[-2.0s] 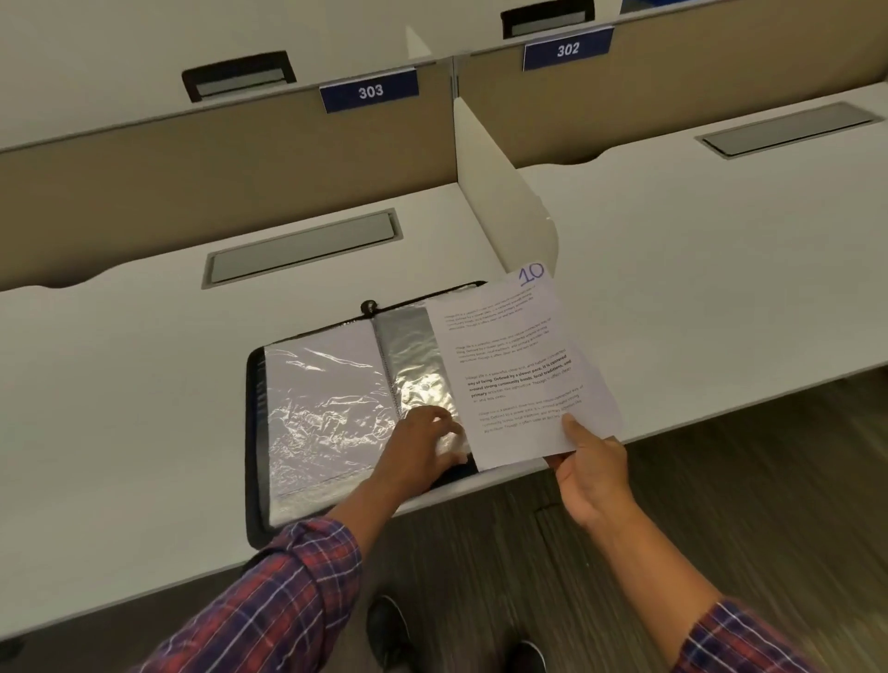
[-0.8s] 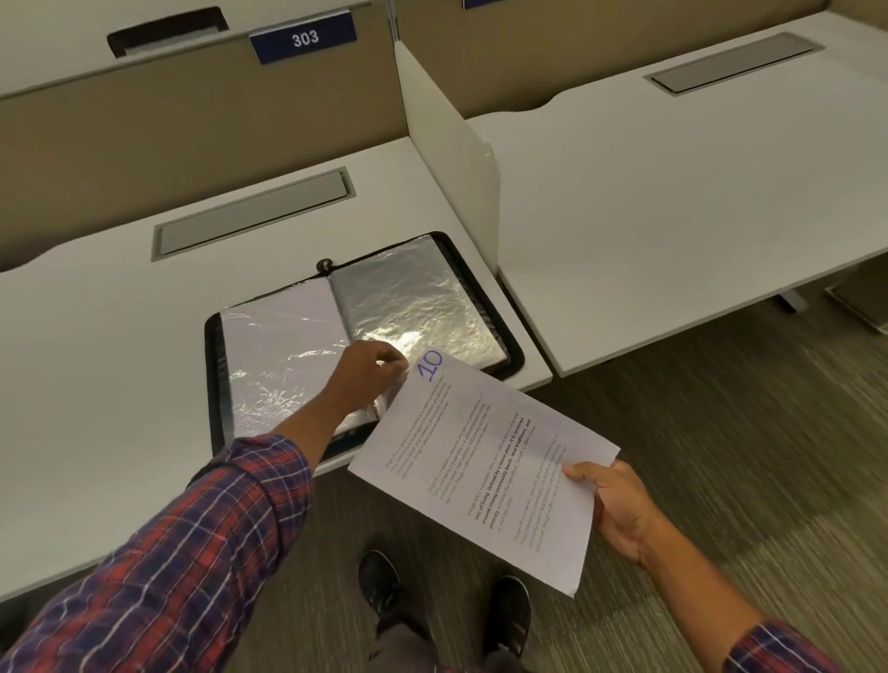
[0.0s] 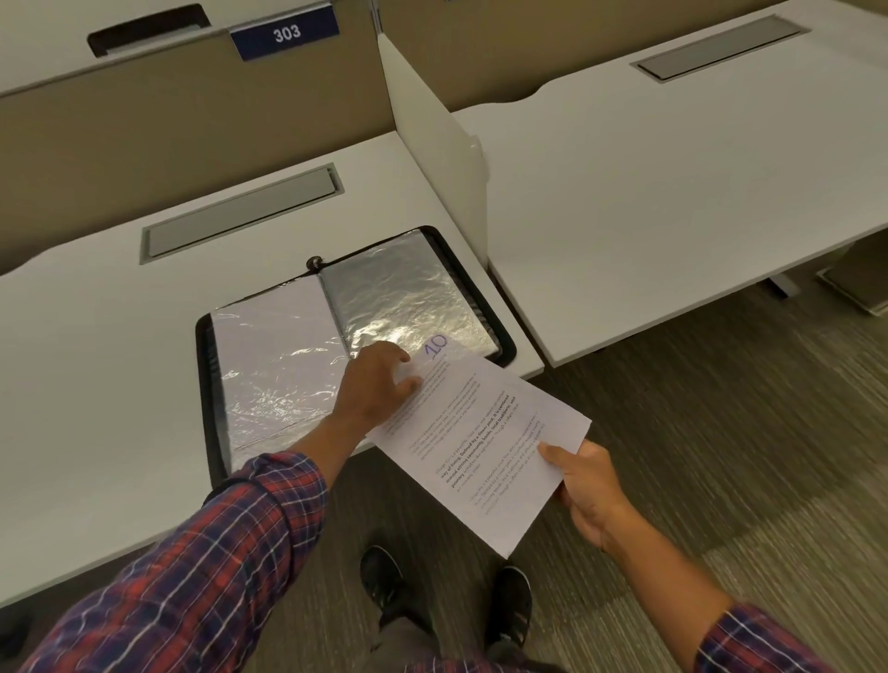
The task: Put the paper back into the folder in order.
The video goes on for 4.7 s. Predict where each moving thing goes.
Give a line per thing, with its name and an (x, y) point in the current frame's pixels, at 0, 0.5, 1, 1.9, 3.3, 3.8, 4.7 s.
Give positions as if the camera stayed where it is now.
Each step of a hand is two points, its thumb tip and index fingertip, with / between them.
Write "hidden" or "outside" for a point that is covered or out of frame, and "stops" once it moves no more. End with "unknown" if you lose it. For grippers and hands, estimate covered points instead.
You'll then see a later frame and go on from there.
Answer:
printed sheet numbered 10: (477, 440) (471, 440) (475, 442) (455, 429) (444, 413) (448, 409) (426, 370)
left hand: (419, 380)/(406, 363) (421, 382)/(408, 367) (407, 377)/(405, 364) (378, 379)/(377, 378) (405, 381)/(403, 376) (406, 375)/(403, 381) (407, 371)/(403, 375)
right hand: (543, 448)/(540, 430) (471, 418)/(488, 365) (419, 429)/(412, 394) (396, 400)/(413, 357) (516, 412)/(521, 409) (491, 463)/(494, 452) (464, 426)/(459, 426)

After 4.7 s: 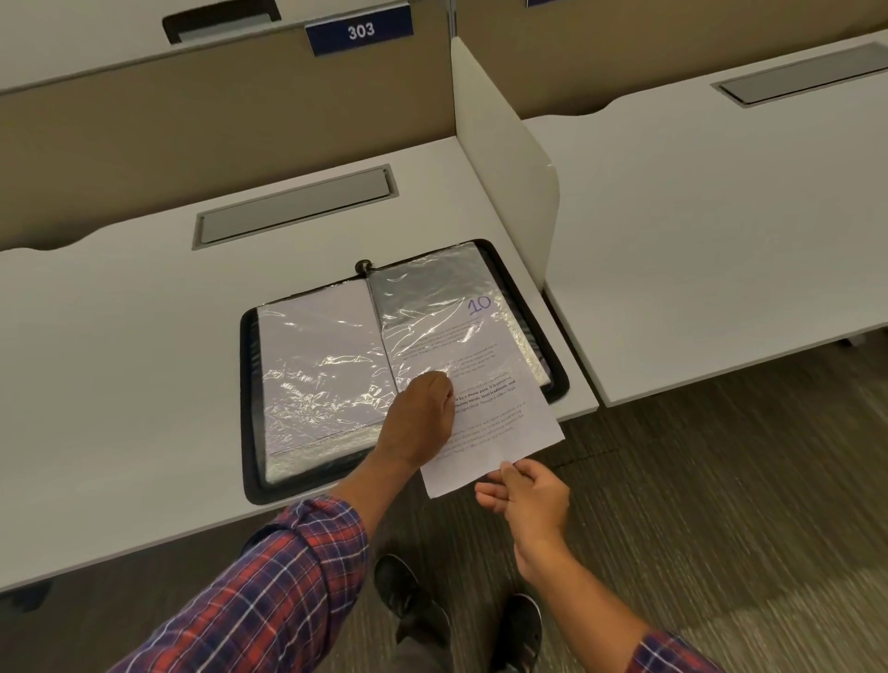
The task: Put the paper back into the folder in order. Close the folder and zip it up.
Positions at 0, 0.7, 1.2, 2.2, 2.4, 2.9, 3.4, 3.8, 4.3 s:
printed sheet numbered 10: (469, 393) (447, 336) (443, 323) (447, 323) (447, 323) (447, 323) (447, 323) hidden hidden
left hand: (454, 395)/(448, 399) (449, 398)/(447, 402) (447, 399)/(448, 400) (301, 411)/(277, 397) (260, 409)/(258, 399) (210, 407)/(225, 404) (242, 409)/(242, 402) (262, 405)/(257, 399) (269, 392)/(259, 393)
right hand: (510, 463)/(504, 461) (484, 402)/(479, 402) (472, 381)/(466, 382) (379, 385)/(385, 375) (299, 413)/(320, 383) (275, 425)/(293, 405) (331, 354)/(340, 367) (461, 333)/(465, 344) (505, 325)/(514, 339)

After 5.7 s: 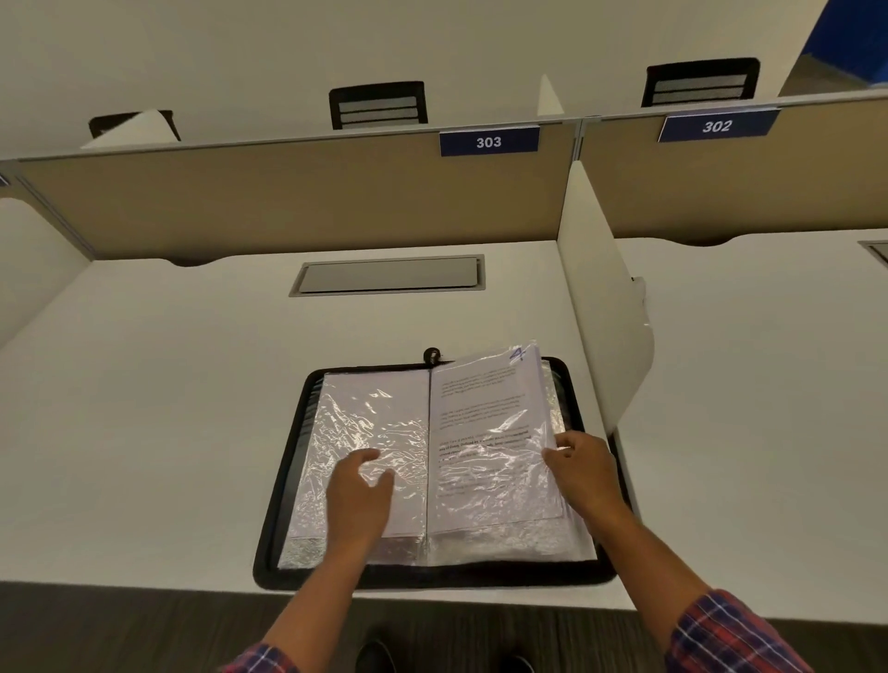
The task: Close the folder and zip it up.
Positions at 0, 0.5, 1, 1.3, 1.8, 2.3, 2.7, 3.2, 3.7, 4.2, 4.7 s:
black zip folder with plastic sleeves: (433, 465) (433, 467) (433, 467) (429, 469) (425, 466) (430, 467) (430, 468) (429, 468) (384, 444) (355, 424) (422, 422)
left hand: (390, 472)/(380, 454) (345, 481)/(305, 474) (326, 462)/(317, 464) (355, 435)/(354, 430) (450, 440)/(465, 429) (444, 480)/(452, 465) (393, 495)/(381, 471) (312, 470)/(284, 461) (247, 431)/(227, 422) (233, 356)/(249, 346) (390, 406)/(392, 370)
right hand: (547, 452)/(543, 453) (558, 472)/(556, 473) (543, 474)/(560, 464) (526, 465)/(551, 448) (448, 417)/(448, 427) (528, 450)/(527, 446) (539, 480)/(566, 463) (543, 458)/(583, 449) (486, 441)/(524, 432) (339, 358)/(362, 356) (413, 356)/(425, 339)

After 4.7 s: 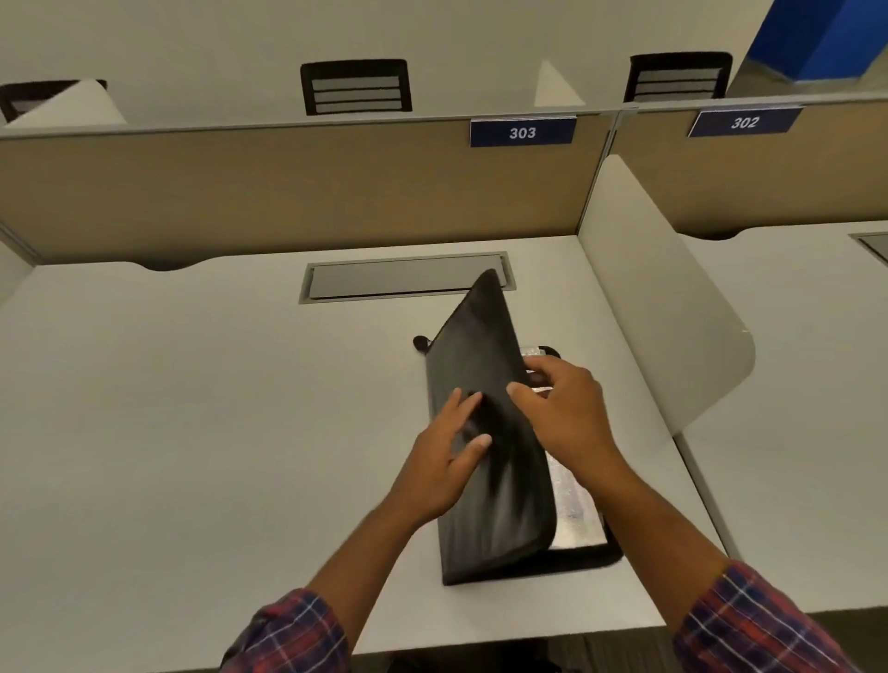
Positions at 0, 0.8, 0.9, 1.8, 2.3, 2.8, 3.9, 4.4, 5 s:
black zip folder with plastic sleeves: (502, 444) (508, 456) (508, 456) (508, 456) (513, 450) (517, 454) (513, 470) (507, 474) (508, 476)
left hand: (490, 436)/(479, 393) (527, 463)/(495, 415) (528, 463)/(496, 415) (415, 356)/(414, 337) (415, 358)/(415, 349) (409, 362)/(412, 352) (518, 344)/(513, 324) (547, 351)/(544, 349) (585, 398)/(593, 394)
right hand: (518, 379)/(523, 359) (565, 447)/(581, 415) (565, 446)/(581, 415) (462, 339)/(454, 323) (437, 347)/(430, 345) (471, 341)/(466, 344) (585, 384)/(583, 385) (590, 399)/(586, 397) (613, 441)/(610, 448)

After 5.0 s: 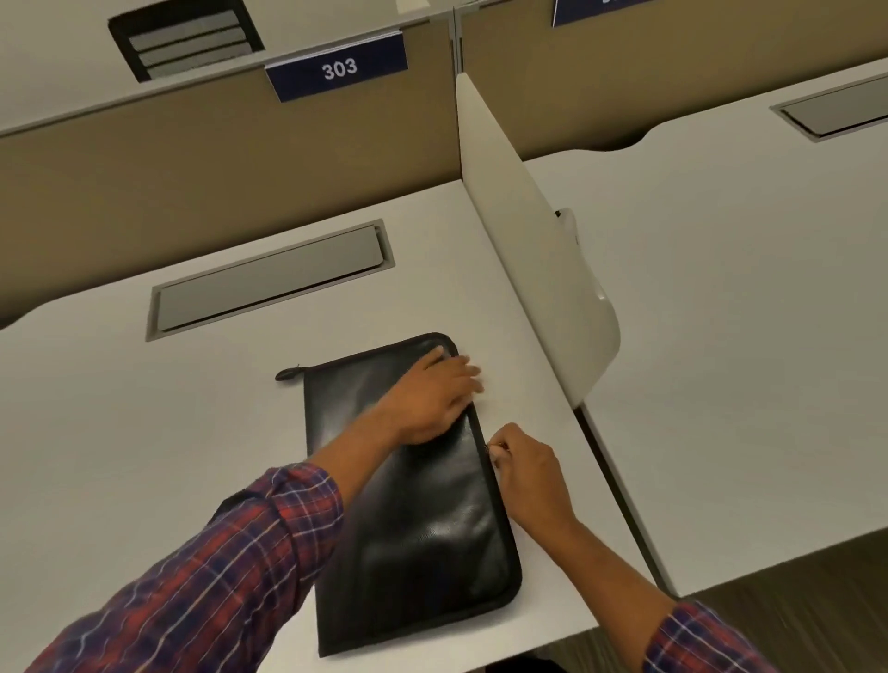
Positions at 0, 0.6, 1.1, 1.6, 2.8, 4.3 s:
black zip folder with plastic sleeves: (407, 490) (312, 483) (196, 501) (108, 481) (204, 430) (148, 467)
left hand: (463, 396)/(476, 384) (288, 394)/(289, 373) (178, 427)/(182, 407) (114, 452)/(127, 427) (288, 437)/(293, 417) (125, 484)/(64, 469)
right hand: (497, 441)/(494, 451) (317, 396)/(313, 399) (282, 529)/(292, 520) (284, 469)/(267, 471) (396, 458)/(391, 459) (205, 441)/(232, 419)

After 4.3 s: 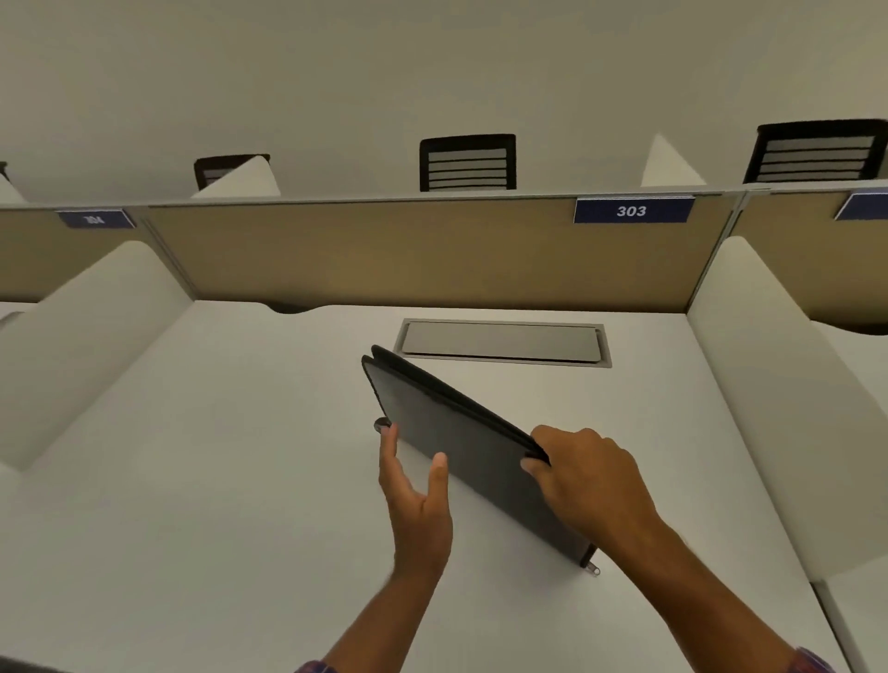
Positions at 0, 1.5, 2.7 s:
black zip folder with plastic sleeves: (479, 451) (380, 439) (382, 444)
left hand: (438, 457)/(401, 428) (325, 426)/(329, 430) (360, 451)/(344, 411)
right hand: (521, 450)/(533, 441) (430, 471)/(443, 472) (424, 461)/(459, 428)

